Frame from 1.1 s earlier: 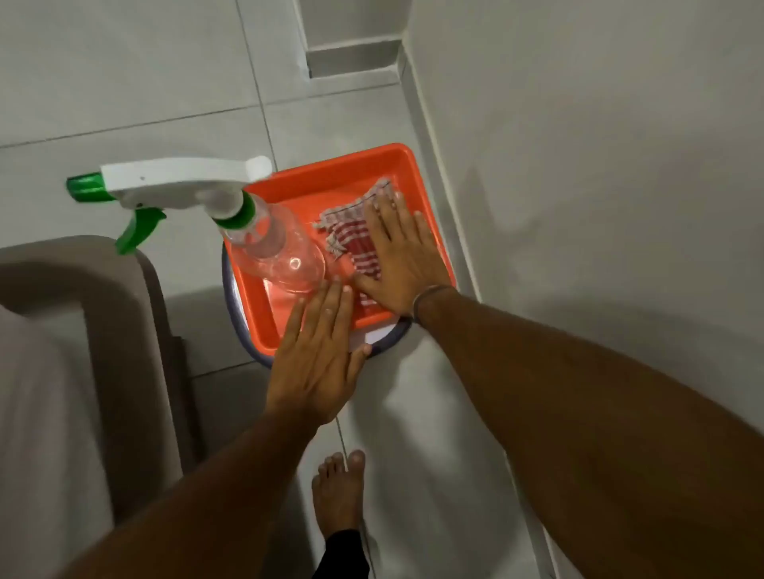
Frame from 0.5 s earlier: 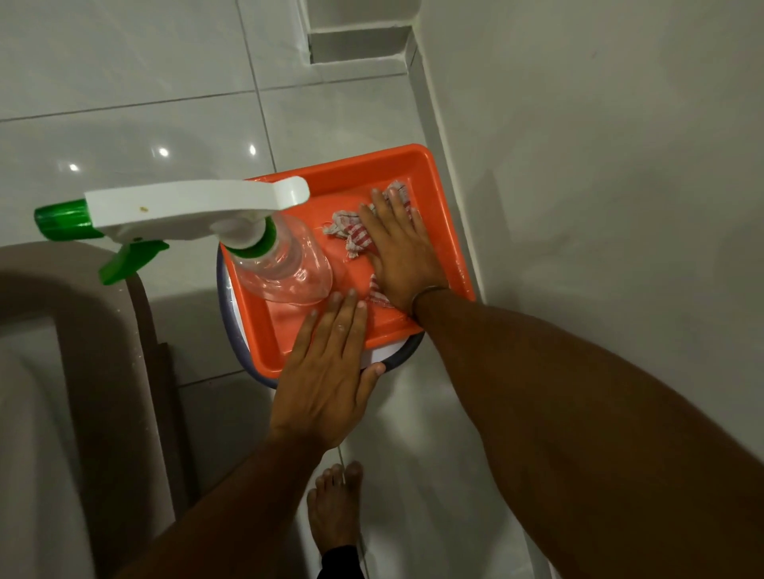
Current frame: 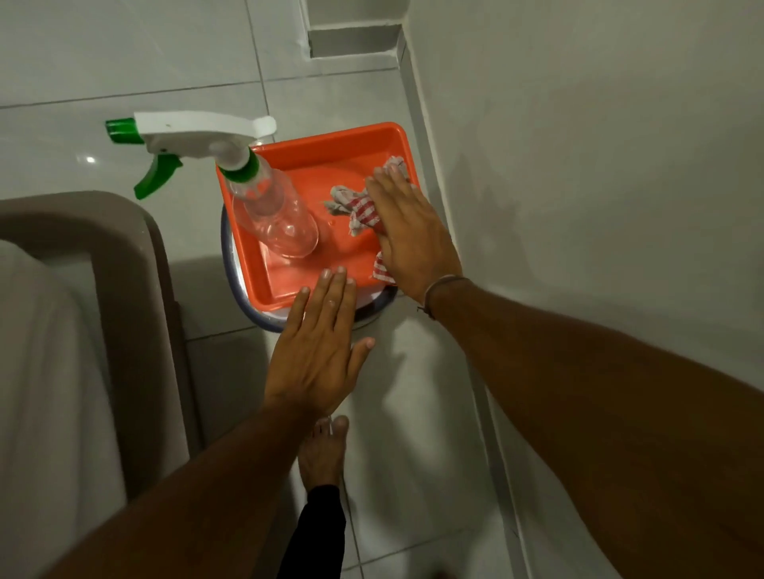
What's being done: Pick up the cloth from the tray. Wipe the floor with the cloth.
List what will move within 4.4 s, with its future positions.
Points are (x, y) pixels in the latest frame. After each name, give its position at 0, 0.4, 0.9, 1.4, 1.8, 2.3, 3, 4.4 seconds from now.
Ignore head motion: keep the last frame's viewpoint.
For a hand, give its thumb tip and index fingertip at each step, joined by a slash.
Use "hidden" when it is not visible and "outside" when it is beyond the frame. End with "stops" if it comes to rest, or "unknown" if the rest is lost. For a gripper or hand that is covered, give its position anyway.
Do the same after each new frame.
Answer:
red and white checkered cloth: (376, 217) (466, 338) (438, 466) (430, 425) (434, 419) (451, 393) (470, 471) (449, 383)
left hand: (370, 334)/(344, 282) (416, 442)/(383, 385) (413, 511)/(388, 467) (399, 453)/(379, 422) stops
right hand: (377, 230)/(381, 178) (465, 357)/(478, 304) (434, 483)/(441, 437) (413, 433)/(430, 403) (424, 421)/(432, 396) (443, 397)/(451, 373) (463, 478)/(469, 452) (443, 388)/(453, 362)

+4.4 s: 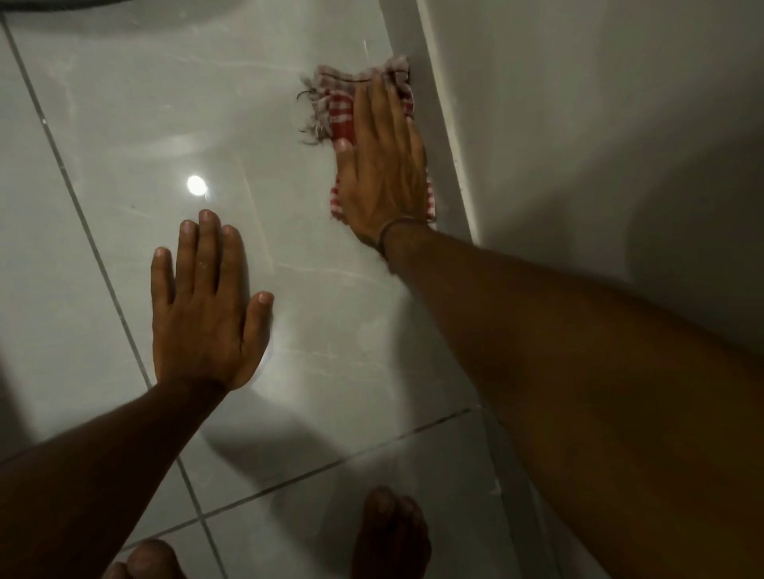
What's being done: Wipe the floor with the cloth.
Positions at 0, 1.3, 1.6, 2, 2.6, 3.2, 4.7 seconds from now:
red and white checkered cloth: (368, 141) (404, 293) (415, 337) (403, 295) (404, 290) (394, 254) (431, 365)
right hand: (352, 143)/(373, 94) (394, 296)/(423, 256) (404, 323)/(433, 285) (399, 308)/(429, 265) (386, 312)/(430, 266) (374, 259)/(418, 217) (426, 382)/(433, 328)

